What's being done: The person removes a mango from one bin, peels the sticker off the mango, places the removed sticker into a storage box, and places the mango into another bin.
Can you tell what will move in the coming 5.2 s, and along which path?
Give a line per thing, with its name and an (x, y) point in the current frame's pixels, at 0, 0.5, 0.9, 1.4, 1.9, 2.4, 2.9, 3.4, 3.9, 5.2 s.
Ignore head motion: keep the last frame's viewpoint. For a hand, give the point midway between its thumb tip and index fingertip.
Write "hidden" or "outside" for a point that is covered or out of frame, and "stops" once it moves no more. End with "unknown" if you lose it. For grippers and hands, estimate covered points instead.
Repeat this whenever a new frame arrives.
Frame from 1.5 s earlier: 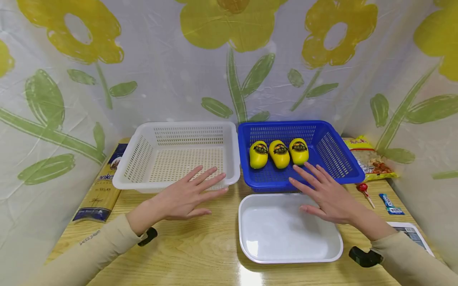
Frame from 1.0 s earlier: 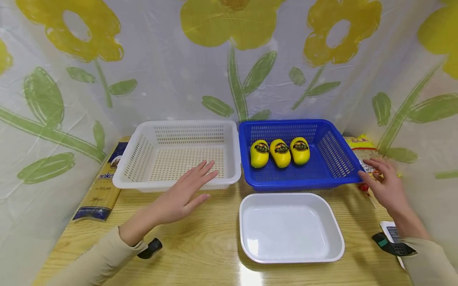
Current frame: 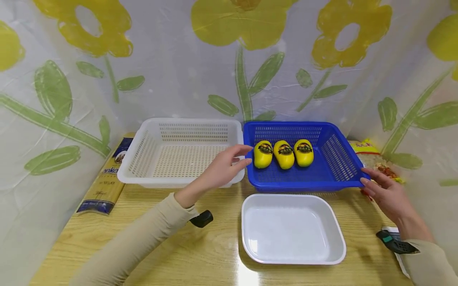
yellow mango: (263, 155) (263, 155) (263, 155) (264, 157) (267, 156) (269, 155) (269, 156) (271, 154) (276, 151) (278, 181)
round black and gold sticker: (265, 149) hidden hidden hidden (273, 146) (274, 148) (275, 150) (276, 147) (282, 145) (282, 176)
left hand: (245, 155) (267, 139) (271, 133) (265, 138) (267, 147) (267, 150) (270, 151) (272, 148) (277, 146) (278, 177)

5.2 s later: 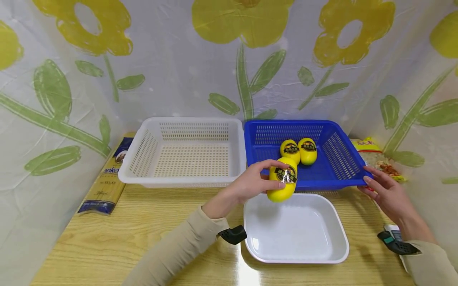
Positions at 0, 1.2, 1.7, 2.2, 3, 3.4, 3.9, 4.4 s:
yellow mango: (282, 180) (245, 194) (221, 217) (216, 219) (213, 220) stops
round black and gold sticker: (286, 175) (247, 190) (224, 213) (219, 216) (217, 214) stops
left hand: (281, 176) (241, 192) (219, 215) (215, 217) (213, 215) stops
right hand: (355, 173) (355, 174) (356, 173) (356, 173) (356, 170) (323, 157) (244, 190) (214, 194)

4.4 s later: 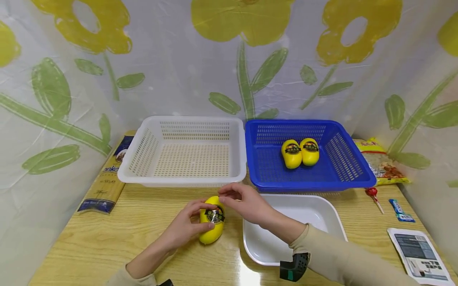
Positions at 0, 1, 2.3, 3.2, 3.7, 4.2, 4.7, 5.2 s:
round black and gold sticker: (215, 214) (213, 213) (213, 214) (212, 215) (215, 214) (217, 213) (219, 205) (251, 200)
right hand: (214, 195) (213, 207) (211, 209) (211, 210) (211, 208) (212, 207) (216, 198) (245, 196)

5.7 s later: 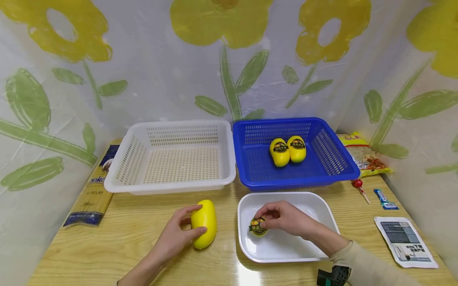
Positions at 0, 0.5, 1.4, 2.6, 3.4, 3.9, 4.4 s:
left hand: (200, 216) (200, 216) (200, 217) (201, 217) (201, 216) (195, 214) (125, 177)
right hand: (252, 221) (250, 218) (247, 222) (249, 223) (253, 205) (238, 200) (226, 201)

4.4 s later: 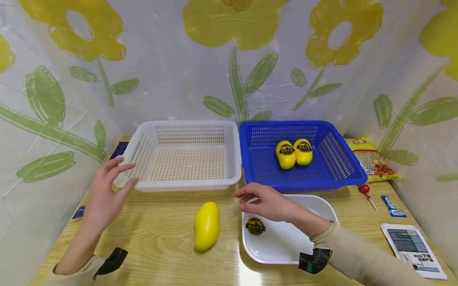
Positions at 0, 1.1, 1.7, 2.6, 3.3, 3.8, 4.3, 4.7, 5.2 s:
yellow mango: (207, 226) (209, 227) (206, 225) (206, 225) (222, 217) (240, 172) (231, 153) (217, 145) (205, 149)
left hand: (133, 173) (121, 174) stops
right hand: (231, 201) (203, 214) (195, 219) (193, 220) (211, 211) (232, 166) (222, 146) (205, 140) (196, 140)

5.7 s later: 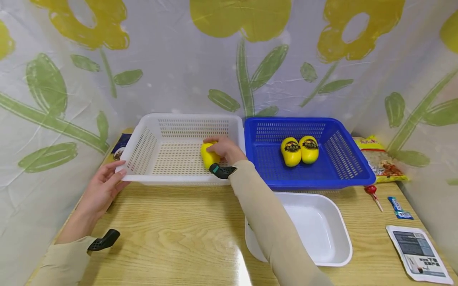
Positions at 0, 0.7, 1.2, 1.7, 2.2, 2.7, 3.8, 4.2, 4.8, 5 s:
left hand: (124, 166) (124, 167) (124, 167) (124, 166) (124, 167) (124, 166) (124, 166) (124, 166) (118, 153) (123, 136)
right hand: (201, 148) (198, 146) (199, 130) (240, 116) (313, 165) (367, 169) (356, 171) stops

